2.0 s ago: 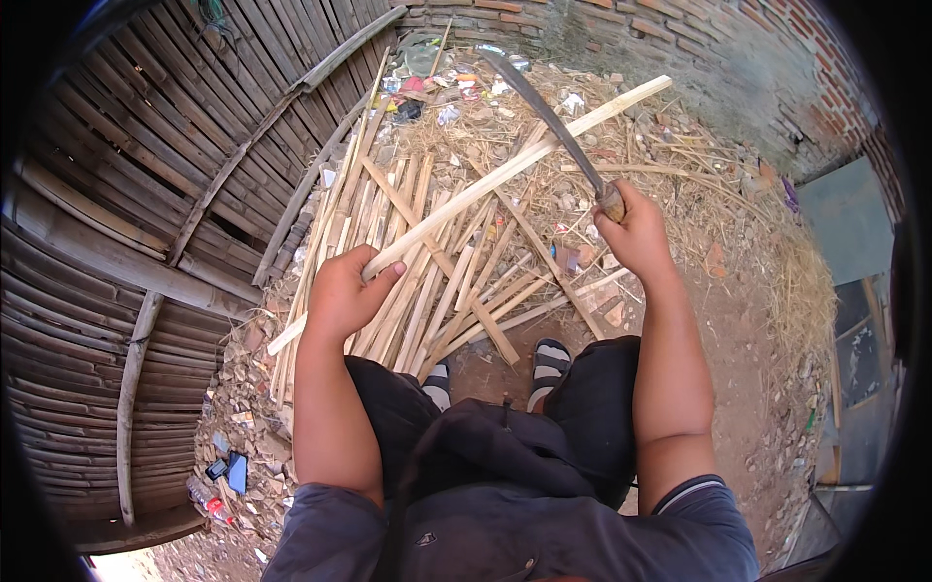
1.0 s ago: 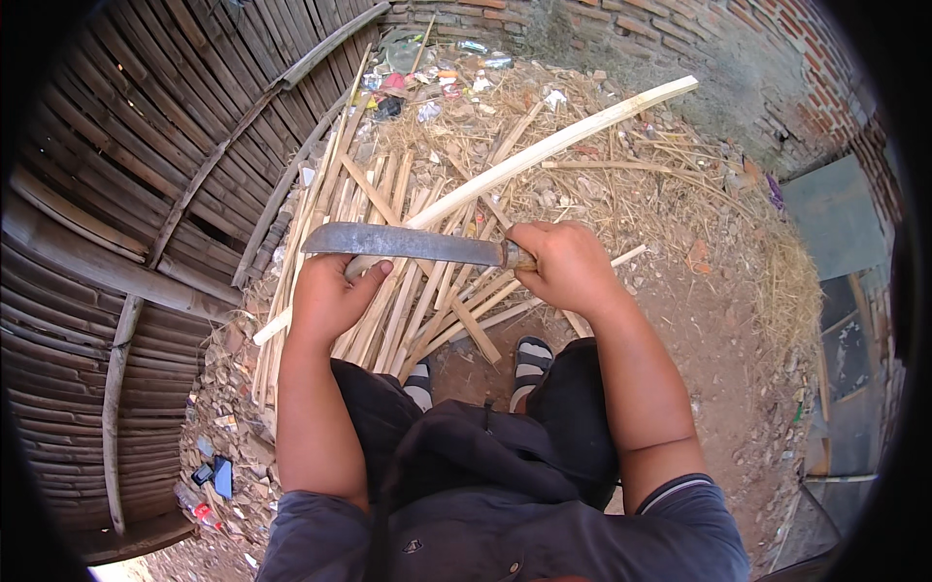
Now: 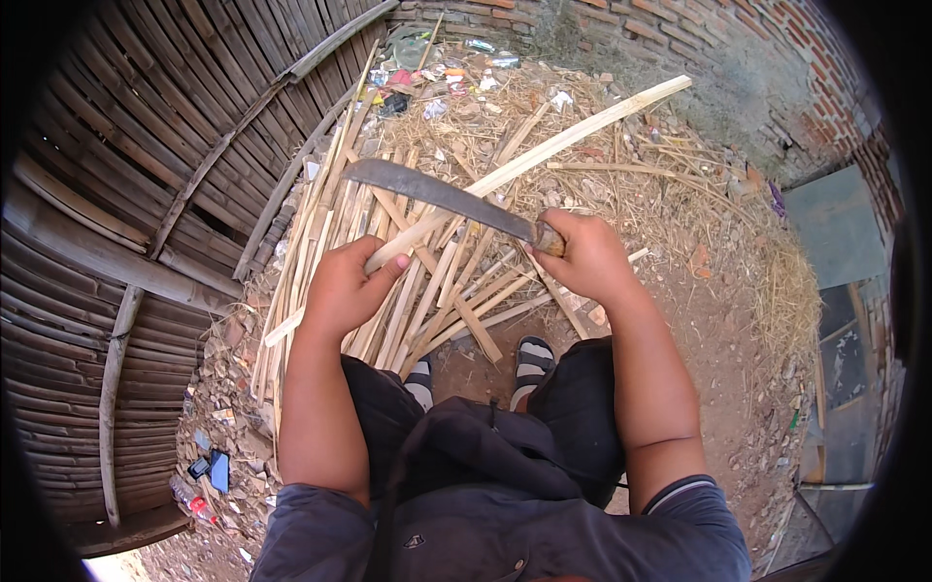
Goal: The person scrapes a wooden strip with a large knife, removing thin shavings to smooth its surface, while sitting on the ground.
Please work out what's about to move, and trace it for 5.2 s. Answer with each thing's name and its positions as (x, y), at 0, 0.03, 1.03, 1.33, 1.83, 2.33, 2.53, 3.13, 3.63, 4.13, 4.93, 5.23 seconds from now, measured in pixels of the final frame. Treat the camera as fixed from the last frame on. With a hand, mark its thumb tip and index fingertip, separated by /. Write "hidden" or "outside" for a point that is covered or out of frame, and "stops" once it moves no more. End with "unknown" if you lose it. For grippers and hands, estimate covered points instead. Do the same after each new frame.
large knife with wooden handle: (459, 201) (445, 222) (543, 131) (426, 254) (455, 208) (524, 149) (454, 226) (479, 199) (476, 201) (477, 202) (638, 123) (520, 153)
long pale wooden strip: (475, 192) (477, 196) (463, 178) (491, 194) (461, 172) (463, 169) (471, 188) (476, 184) (478, 183) (474, 179) (462, 166) (467, 162)
left hand: (403, 261)/(383, 267) (405, 260)/(385, 264) (383, 253)/(365, 253) (398, 263)/(380, 254) (384, 250)/(362, 248) (377, 247)/(355, 248) (376, 251)/(354, 253) (367, 251)/(344, 255) (366, 250)/(343, 256) (358, 249)/(337, 256) (346, 244)/(327, 254) (356, 242)/(337, 254)
right hand: (542, 246)/(552, 223) (534, 254)/(542, 230) (569, 216)/(582, 202) (519, 270)/(519, 245) (536, 250)/(541, 230) (563, 226)/(572, 211) (535, 255)/(539, 232) (553, 242)/(562, 226) (557, 241)/(562, 223) (555, 240)/(560, 219) (613, 193)/(625, 185) (567, 221)/(583, 206)

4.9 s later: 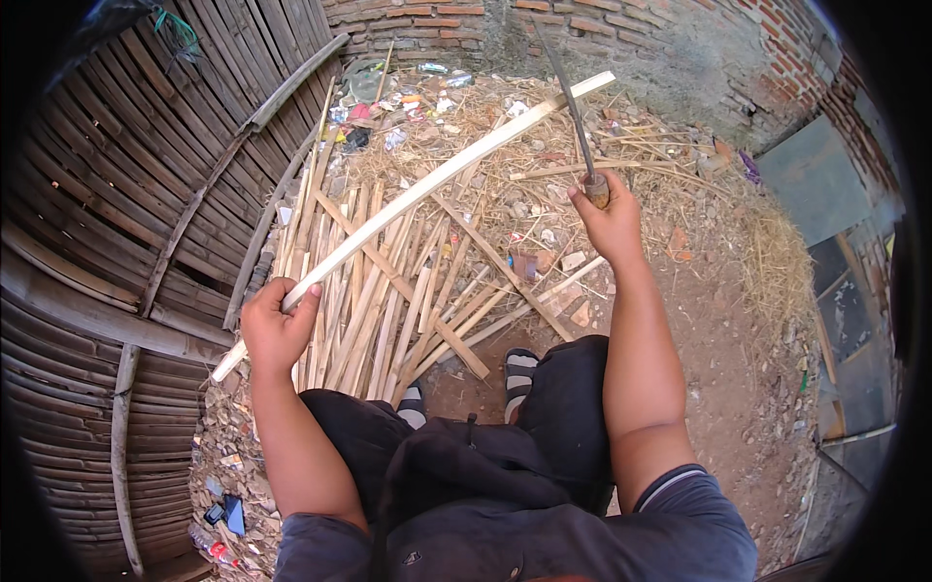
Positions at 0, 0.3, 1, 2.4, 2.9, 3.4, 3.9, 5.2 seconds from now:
large knife with wooden handle: (577, 122) (464, 175) (525, 135) (525, 149) (555, 141) (573, 134) (462, 184) (445, 193)
long pale wooden strip: (411, 196) (414, 193) (414, 191) (423, 188) (428, 192) (429, 187) (431, 213) (423, 215)
left hand: (313, 287)/(298, 298) (322, 284)/(306, 297) (320, 287)/(303, 301) (324, 290)/(311, 315) (325, 299)/(318, 324) (330, 295)/(320, 320) (344, 292)/(329, 305) (356, 286)/(338, 298)
right hand: (562, 196)/(575, 186) (519, 233)/(534, 215) (534, 210)/(543, 205) (533, 228)/(546, 225) (551, 218)/(565, 219) (550, 217)/(561, 213) (524, 238)/(534, 216) (506, 251)/(520, 229)

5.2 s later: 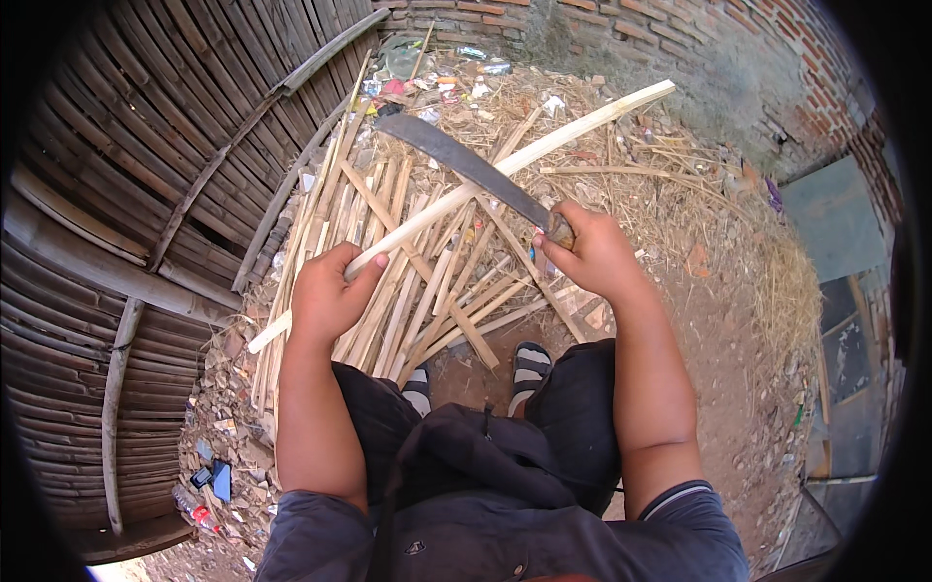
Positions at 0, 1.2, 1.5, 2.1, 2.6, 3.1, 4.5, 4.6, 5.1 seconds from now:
large knife with wooden handle: (485, 176) (465, 190) (515, 162) (532, 153) (540, 145) (578, 131) (462, 201) (460, 202) (444, 229)
long pale wooden strip: (460, 195) (454, 201) (437, 204) (444, 207) (443, 202) (440, 201) (463, 186) stops
left hand: (383, 259)/(361, 270) (389, 258)/(366, 273) (375, 258)/(350, 270) (373, 258)/(349, 267) (364, 257)/(343, 263) (366, 256)/(344, 265) (371, 255)/(352, 266) (368, 258)/(350, 271) (372, 260)/(357, 274)
right hand: (540, 242)/(556, 222) (524, 256)/(533, 238) (538, 247)/(544, 230) (546, 236)/(555, 225) (552, 233)/(558, 218) (573, 214)/(583, 206) (524, 261)/(535, 233) (520, 261)/(533, 233) (522, 257)/(538, 239)

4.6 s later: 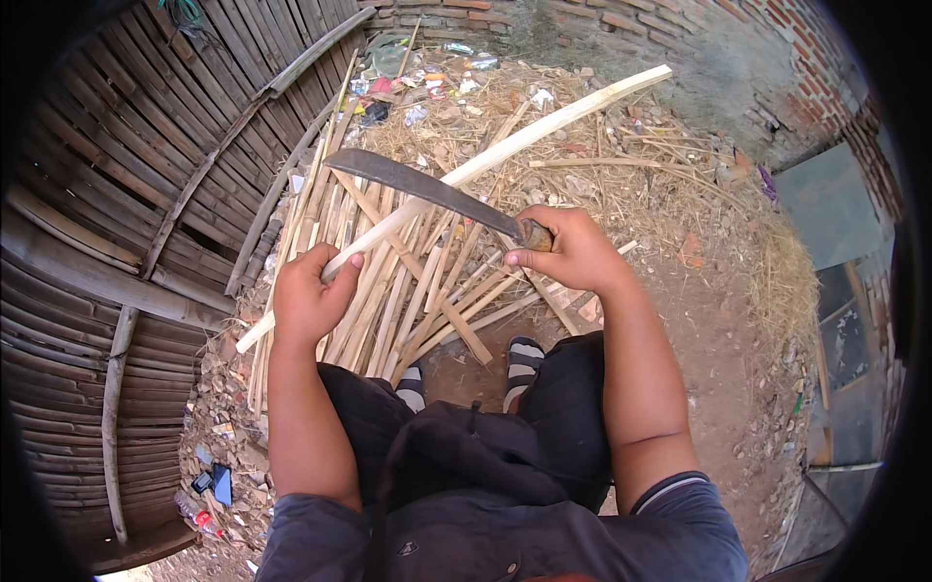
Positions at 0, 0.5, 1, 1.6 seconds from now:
large knife with wooden handle: (447, 196) (431, 225) (457, 189) (527, 129)
long pale wooden strip: (449, 182) (453, 179) (440, 183) (456, 221)
left hand: (355, 256)/(339, 269) (360, 258)/(346, 272) (360, 256)/(343, 270) (383, 266)/(362, 270)
right hand: (509, 255)/(521, 227) (511, 250)/(527, 232) (523, 239)/(539, 220) (506, 224)/(511, 216)

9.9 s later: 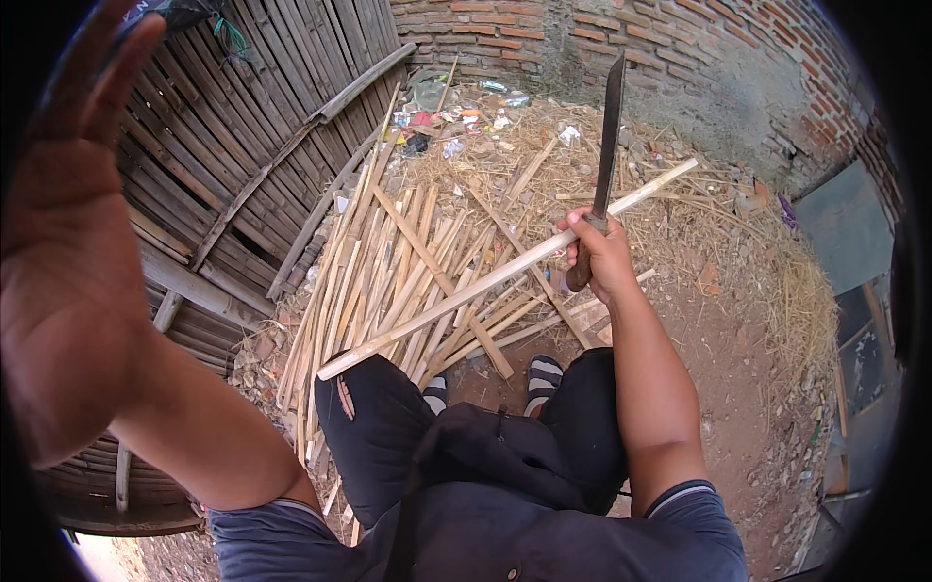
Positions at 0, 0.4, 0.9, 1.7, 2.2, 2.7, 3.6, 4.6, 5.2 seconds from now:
large knife with wooden handle: (604, 167) (615, 159) (482, 223) (541, 173) (501, 195) (473, 238) (543, 181) (549, 173) (570, 161)
long pale wooden strip: (517, 265) (526, 240) (491, 213) (459, 222) (483, 208) (484, 207) (483, 201) stops
right hand: (570, 215)/(569, 218) (571, 211)/(573, 210) (524, 275)/(546, 260) (559, 236)/(584, 231) (550, 251)/(567, 230) (540, 268)/(547, 248) (572, 245)/(590, 236) (579, 239)/(593, 230) (592, 232)/(605, 223)

